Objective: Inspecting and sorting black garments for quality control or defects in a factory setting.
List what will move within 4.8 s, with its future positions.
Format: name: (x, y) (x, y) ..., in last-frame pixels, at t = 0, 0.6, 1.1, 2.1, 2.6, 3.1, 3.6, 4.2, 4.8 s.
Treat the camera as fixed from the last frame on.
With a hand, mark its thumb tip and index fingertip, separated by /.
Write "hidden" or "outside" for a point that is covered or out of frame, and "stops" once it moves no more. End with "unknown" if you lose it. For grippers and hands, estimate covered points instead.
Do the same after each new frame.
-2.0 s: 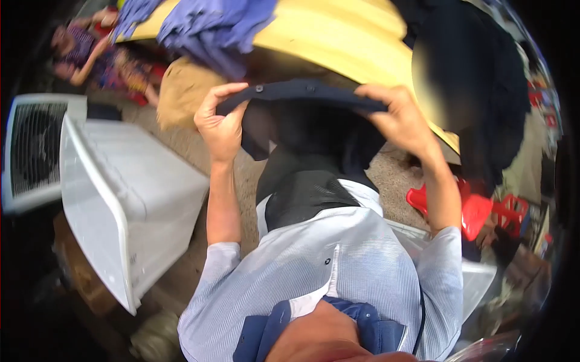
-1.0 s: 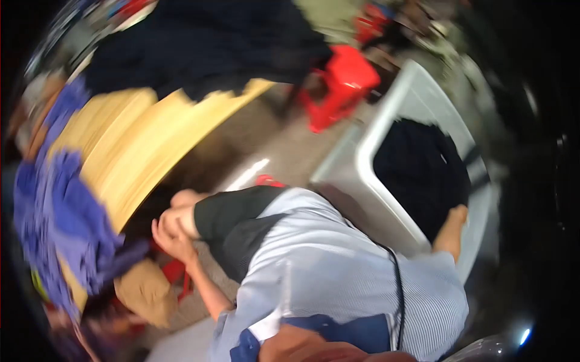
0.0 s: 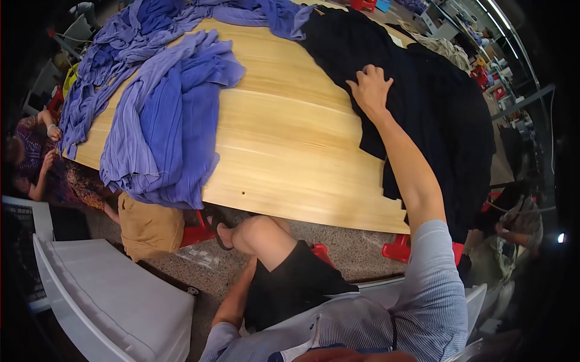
dark navy buttoned garment: (367, 81) (368, 81) (355, 116) (316, 129) (312, 127) (314, 134) (316, 158) (312, 159) (332, 167)
left hand: (256, 236)/(259, 233) (248, 252)/(250, 249) (230, 244)/(221, 236) (307, 175)/(279, 146) (285, 143)/(279, 137) (260, 162)/(234, 141) (253, 231)/(248, 224) (254, 233)/(252, 223) (260, 201)/(252, 188)
right hand: (348, 82)/(359, 76) (420, 45)/(408, 45) (396, 180)/(398, 183) (309, 209)/(312, 204) (345, 168)/(375, 140) (421, 170)/(416, 160) (425, 200)/(413, 215) (352, 163)/(371, 146) (385, 126)/(387, 117)

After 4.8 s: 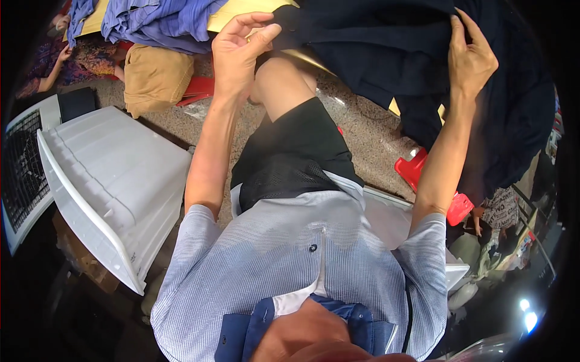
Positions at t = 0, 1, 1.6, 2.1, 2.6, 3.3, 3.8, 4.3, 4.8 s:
dark navy buttoned garment: (376, 45) (399, 29) (550, 161) outside (260, 131) (283, 134) (289, 137) (276, 130) (280, 115)
left hand: (277, 30)/(270, 16) (387, 2)/outside unknown

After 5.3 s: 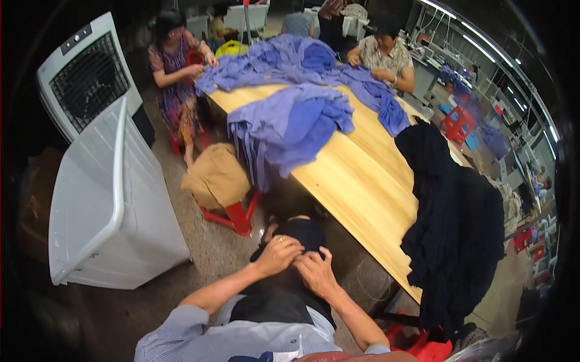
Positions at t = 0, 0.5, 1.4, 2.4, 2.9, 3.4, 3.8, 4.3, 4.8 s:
dark navy buttoned garment: (297, 244) (296, 246) (294, 250) (297, 253) (297, 252) (296, 250) (296, 249) (300, 253) (299, 259)
left hand: (297, 254)/(301, 249) (296, 254)/(299, 251) (297, 257)/(299, 253) (291, 264)/(293, 259) (291, 263)/(292, 259) (293, 258)/(295, 254) (304, 257)/(308, 254) (290, 249)/(294, 247) (294, 258)/(292, 249)
right hand: (301, 270)/(295, 263) (294, 267)/(290, 260) (302, 264)/(302, 259) (300, 266)/(300, 265) (300, 266)/(299, 265) (301, 265)/(301, 263) (313, 258)/(315, 257) (327, 255)/(322, 252) (320, 264)/(317, 257)

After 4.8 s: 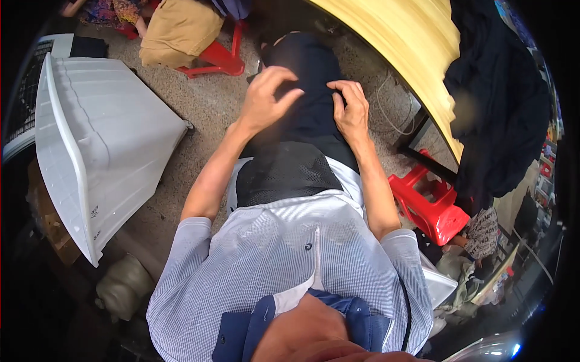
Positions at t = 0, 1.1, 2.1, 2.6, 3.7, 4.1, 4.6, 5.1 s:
dark navy buttoned garment: (306, 91) (297, 78) (297, 78) (299, 81) (298, 79) stops
left hand: (299, 91)/(294, 79) (299, 84)/(299, 79) (297, 87)/(297, 82) (296, 94)/(297, 89) (296, 98)/(296, 92) stops
right hand: (337, 93)/(332, 85) (310, 100)/(304, 93) (309, 93)/(304, 87) (308, 94)/(304, 90) (309, 99)/(305, 98) (309, 101)/(303, 99) (313, 100)/(308, 97) (310, 98)/(301, 94)

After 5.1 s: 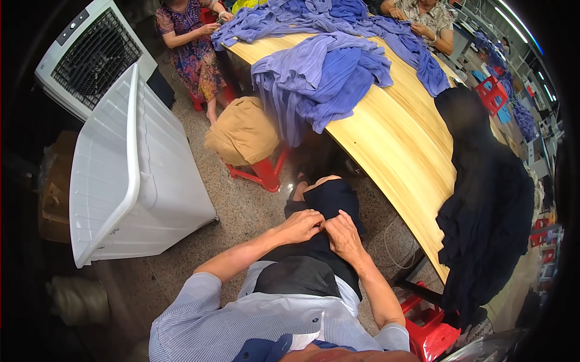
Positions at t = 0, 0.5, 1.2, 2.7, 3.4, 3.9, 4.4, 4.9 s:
left hand: (320, 229)/(320, 226) (318, 228)/(316, 227) (324, 222)/(328, 219) (325, 218)/(324, 214) (321, 222)/(323, 220) (321, 220)/(322, 219) (319, 222)/(323, 223) (321, 227)/(325, 224)
right hand: (331, 231)/(325, 227) (327, 233)/(323, 229) (336, 225)/(335, 219) (334, 232)/(329, 223) (327, 232)/(323, 224) (325, 228)/(327, 224) (324, 228)/(326, 226) (327, 230)/(329, 229)

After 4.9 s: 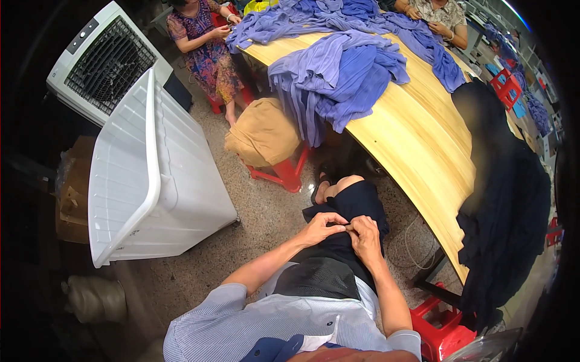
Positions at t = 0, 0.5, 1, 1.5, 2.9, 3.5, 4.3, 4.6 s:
dark navy buttoned garment: (350, 217) (350, 216) (350, 215) (350, 216) (338, 224) (310, 224) (307, 219) (311, 211)
left hand: (344, 227)/(347, 223) (343, 223)/(346, 219) (344, 221)/(347, 218) (347, 215)/(346, 213) (266, 205)/(257, 210) (250, 198)/(235, 200) (256, 197)/(249, 194) (277, 189)/(269, 185)
right hand: (349, 230)/(351, 228) (348, 226)/(351, 222) (350, 224)/(353, 222) (353, 220)/(355, 218) (388, 253)/(390, 250) (353, 263)/(358, 267) (345, 240)/(338, 219) (320, 230)/(332, 198)

